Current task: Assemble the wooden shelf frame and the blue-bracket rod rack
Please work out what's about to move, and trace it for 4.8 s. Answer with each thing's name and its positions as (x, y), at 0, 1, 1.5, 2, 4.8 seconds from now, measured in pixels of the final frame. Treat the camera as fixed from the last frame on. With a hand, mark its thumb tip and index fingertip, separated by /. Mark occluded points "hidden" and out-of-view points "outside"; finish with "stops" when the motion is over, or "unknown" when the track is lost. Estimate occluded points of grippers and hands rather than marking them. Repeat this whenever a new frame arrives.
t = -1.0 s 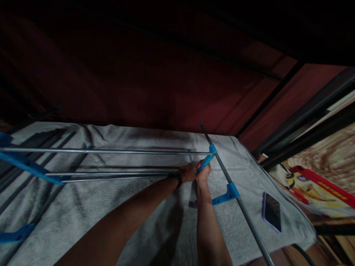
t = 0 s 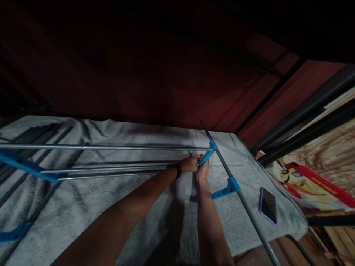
metal rod rack with blue brackets: (118, 148) (118, 148) (115, 148) hidden (148, 149)
gray metal rod: (122, 169) (120, 171) (119, 170) (123, 171) (132, 178)
left hand: (199, 169)/(206, 167) (192, 169)/(187, 166) (193, 169)/(187, 170) (191, 174)/(188, 169) (41, 177)/(28, 160)

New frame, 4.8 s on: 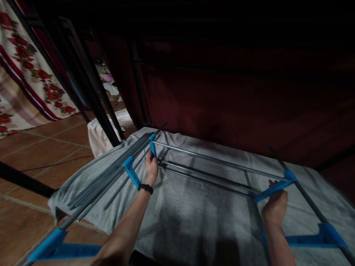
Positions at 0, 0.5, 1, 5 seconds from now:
left hand: (155, 159)/(152, 148) (156, 159)/(152, 148) (154, 147)/(151, 138) (161, 161)/(152, 159)

